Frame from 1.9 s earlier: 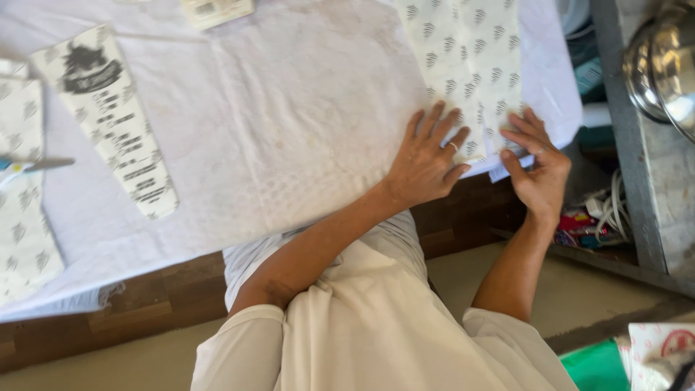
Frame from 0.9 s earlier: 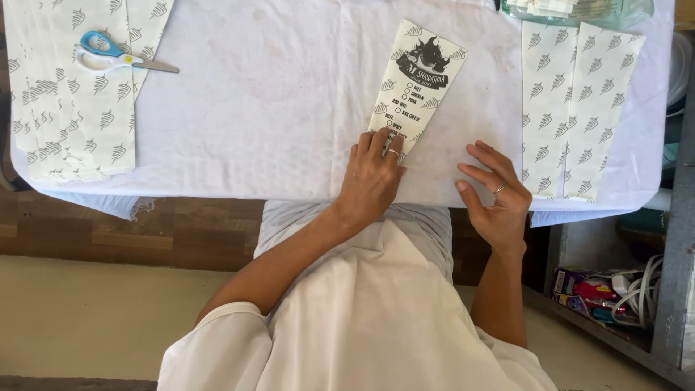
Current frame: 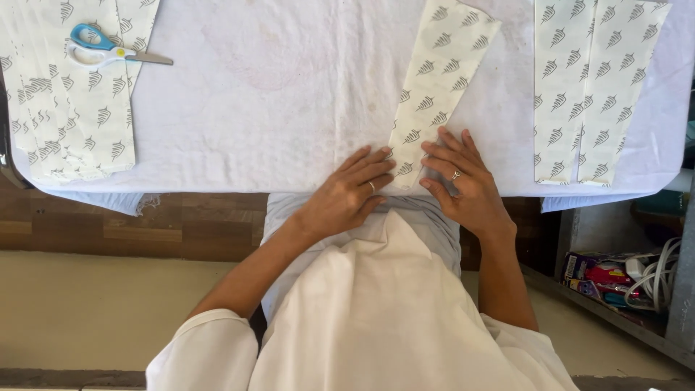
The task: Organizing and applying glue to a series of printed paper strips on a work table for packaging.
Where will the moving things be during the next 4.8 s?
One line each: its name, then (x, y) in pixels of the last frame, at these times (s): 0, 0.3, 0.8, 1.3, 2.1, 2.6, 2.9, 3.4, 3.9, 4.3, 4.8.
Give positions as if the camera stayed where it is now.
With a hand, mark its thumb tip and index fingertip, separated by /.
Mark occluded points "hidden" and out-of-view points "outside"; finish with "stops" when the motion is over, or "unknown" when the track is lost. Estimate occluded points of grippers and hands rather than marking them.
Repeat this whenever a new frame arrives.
paper sleeve with shawarma logo: (434, 92) (427, 91) (427, 88) (427, 81) (448, 86) (499, 86) (516, 85) (504, 87) stops
patterned paper sleeve: (136, 33) (136, 33) (136, 33) (136, 33) (136, 33) (136, 33) (136, 33) (136, 33) (156, 48) (279, 87) (318, 86)
patterned paper sleeve: hidden hidden hidden hidden hidden hidden hidden (67, 85) (115, 82) (214, 89) (247, 86)
left hand: (390, 195)/(394, 178) (407, 192)/(409, 183) (408, 184)/(410, 181) (410, 179)/(412, 172) (443, 181)/(468, 156) (498, 182)/(529, 158) (499, 180)/(537, 160) (311, 93)/(309, 69) (162, 100)/(104, 79) (300, 126)/(254, 95) (309, 135)/(286, 94)
right hand: (418, 178)/(420, 161) (414, 197)/(418, 184) (417, 186)/(425, 187) (416, 180)/(424, 178) (550, 170)/(554, 152) (544, 175)/(555, 159) (542, 175)/(555, 158) (546, 170)/(553, 158) (472, 135)/(478, 125) (343, 179)/(331, 158) (367, 191)/(362, 162)

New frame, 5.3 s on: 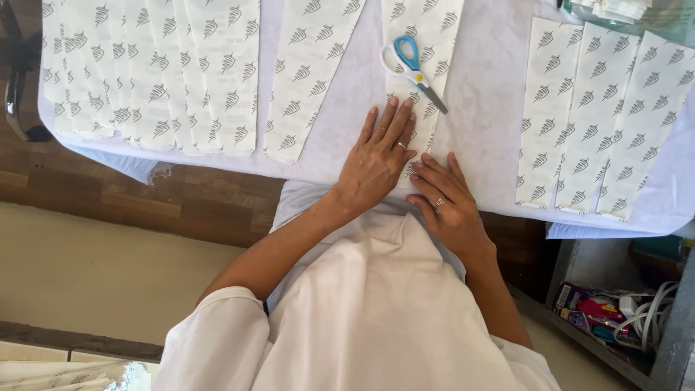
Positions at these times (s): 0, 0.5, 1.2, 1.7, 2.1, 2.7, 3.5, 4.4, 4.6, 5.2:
blue and white scissors: (416, 75) (416, 75) (416, 75) (416, 75) (430, 88) (692, 164) outside stops
patterned paper sleeve: (416, 76) (422, 86) (424, 91) (423, 90) (423, 88) (507, 94) (526, 99) stops
patterned paper sleeve: (306, 67) (306, 67) (306, 67) (306, 67) (306, 67) (306, 67) (306, 67) (416, 76) (466, 89) (488, 86)
left hand: (416, 147)/(414, 115) (410, 195)/(408, 185) (410, 182)/(407, 179) (396, 182)/(409, 173) (397, 185)/(414, 146) (467, 183)/(486, 150) (479, 191)/(505, 159) (411, 137)/(410, 106) (467, 152)/(466, 114) (451, 198)/(456, 187)
right hand: (406, 197)/(409, 176) (416, 194)/(421, 186) (417, 183)/(426, 183) (440, 173)/(433, 168) (445, 119)/(450, 114) (668, 197)/(678, 195) (513, 187)/(517, 182) (500, 191)/(498, 177) (501, 191)/(498, 178) (464, 197)/(467, 190)

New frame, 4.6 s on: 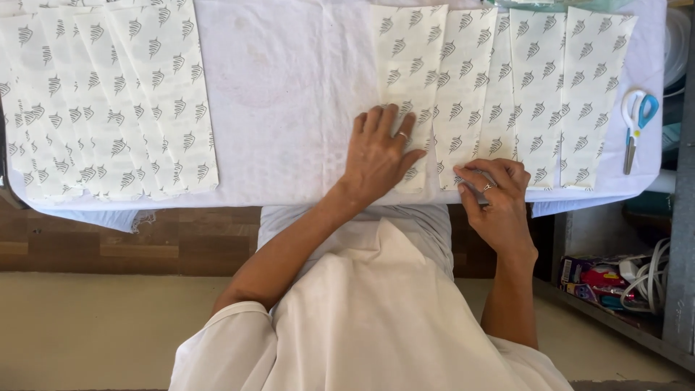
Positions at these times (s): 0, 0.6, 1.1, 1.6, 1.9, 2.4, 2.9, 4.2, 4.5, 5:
patterned paper sleeve: (407, 92) (418, 88) (416, 91) (416, 93) (425, 94) stops
patterned paper sleeve: (174, 92) (174, 92) (174, 92) (174, 92) (174, 92) (285, 94) (380, 91) (387, 92) stops
patterned paper sleeve: hidden hidden hidden hidden hidden (179, 100) (179, 100) (179, 100) (180, 102) (332, 93)
left hand: (424, 150)/(414, 115) (415, 197)/(417, 186) (414, 186)/(414, 185) (407, 184)/(412, 180) (388, 178)/(403, 176) (296, 154)/(295, 126) (390, 151)/(392, 127) (353, 177)/(363, 174) (238, 140)/(206, 125) (375, 174)/(348, 140)
right hand: (462, 182)/(455, 171) (426, 195)/(427, 187) (423, 187)/(430, 188) (429, 184)/(430, 183) (428, 185)/(426, 176) (429, 188)/(417, 177) (429, 187)/(416, 173) (387, 189)/(388, 184) (391, 191)/(383, 183) (391, 189)/(379, 181)

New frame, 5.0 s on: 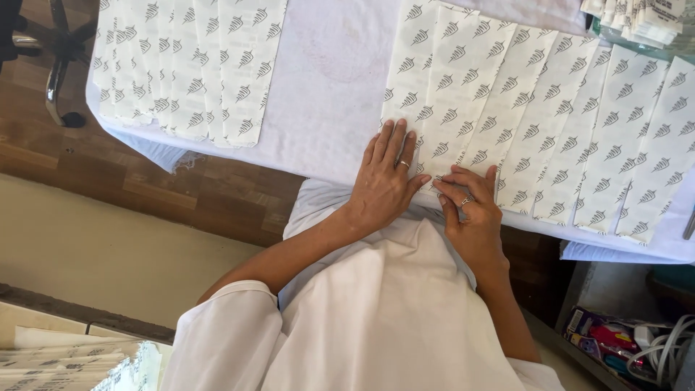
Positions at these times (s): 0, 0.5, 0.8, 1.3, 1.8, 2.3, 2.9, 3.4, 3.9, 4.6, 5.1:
patterned paper sleeve: (252, 63) (252, 63) (252, 63) (252, 63) (244, 62) (359, 75) (358, 83) (360, 84) (359, 83) stops
patterned paper sleeve: hidden hidden hidden hidden hidden (221, 75) (221, 75) (221, 75) (221, 75) (297, 72) (307, 77)
left hand: (432, 175)/(414, 135) (391, 192)/(397, 166) (387, 191)/(391, 177) (386, 177)/(387, 171) (292, 123)/(261, 100) (381, 163)/(369, 131) (346, 179)/(347, 165) (344, 170)/(343, 168) (340, 166)/(342, 159) (334, 146)/(317, 112) (306, 171)/(301, 140)
right hand: (442, 194)/(434, 183) (441, 194)/(433, 182) (395, 196)/(396, 186) (395, 181)/(403, 183) (396, 184)/(400, 184) (397, 184)/(396, 182) (347, 185)/(352, 175) (352, 174)/(358, 177) (353, 174)/(357, 172) (356, 178)/(347, 168) (356, 175)/(347, 164)

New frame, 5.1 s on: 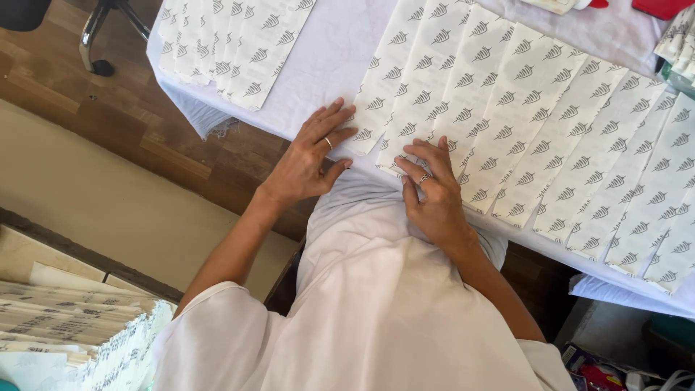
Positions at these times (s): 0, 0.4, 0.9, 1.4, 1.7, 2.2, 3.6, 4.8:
patterned paper sleeve: (271, 46) (271, 46) (271, 46) (271, 46) (268, 46) (343, 57) (345, 61) (345, 51)
patterned paper sleeve: hidden hidden hidden hidden hidden (253, 48) (253, 48) (291, 36)
left hand: (356, 160)/(359, 129) (352, 158)/(356, 141) (352, 146)/(351, 142) (337, 141)/(349, 136) (291, 90)/(280, 78) (363, 133)/(359, 103) (317, 131)/(316, 128) (307, 100)/(300, 74)
right hand: (403, 174)/(398, 162) (357, 163)/(365, 156) (360, 155)/(368, 156) (362, 155)/(367, 150) (364, 155)/(358, 148) (363, 158)/(358, 148) (324, 141)/(330, 142) (330, 136)/(317, 131)

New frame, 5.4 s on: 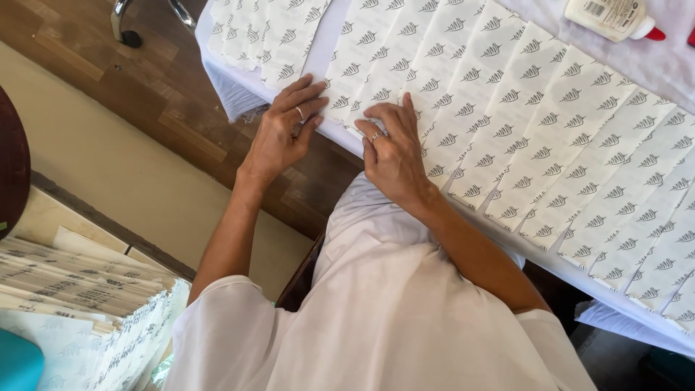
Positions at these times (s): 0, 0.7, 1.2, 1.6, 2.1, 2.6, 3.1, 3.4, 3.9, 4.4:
patterned paper sleeve: (295, 37) (295, 37) (295, 37) (295, 37) (295, 37) (322, 30) (307, 34) stops
left hand: (323, 116)/(329, 101) (323, 119)/(322, 106) (319, 119)/(318, 113) (320, 110)/(320, 107) (307, 84)/(310, 73) (318, 87)/(325, 73) (270, 74)/(282, 61) (288, 97)/(300, 84) (282, 101)/(283, 85) (284, 88)/(283, 85)
right hand: (369, 133)/(357, 124) (327, 128)/(337, 116) (328, 126)/(334, 123) (333, 121)/(338, 121) (334, 117)/(327, 107) (335, 118)/(327, 107) (339, 113)/(324, 103) (296, 115)/(297, 98) (294, 104)/(299, 107) (301, 99)/(305, 103)

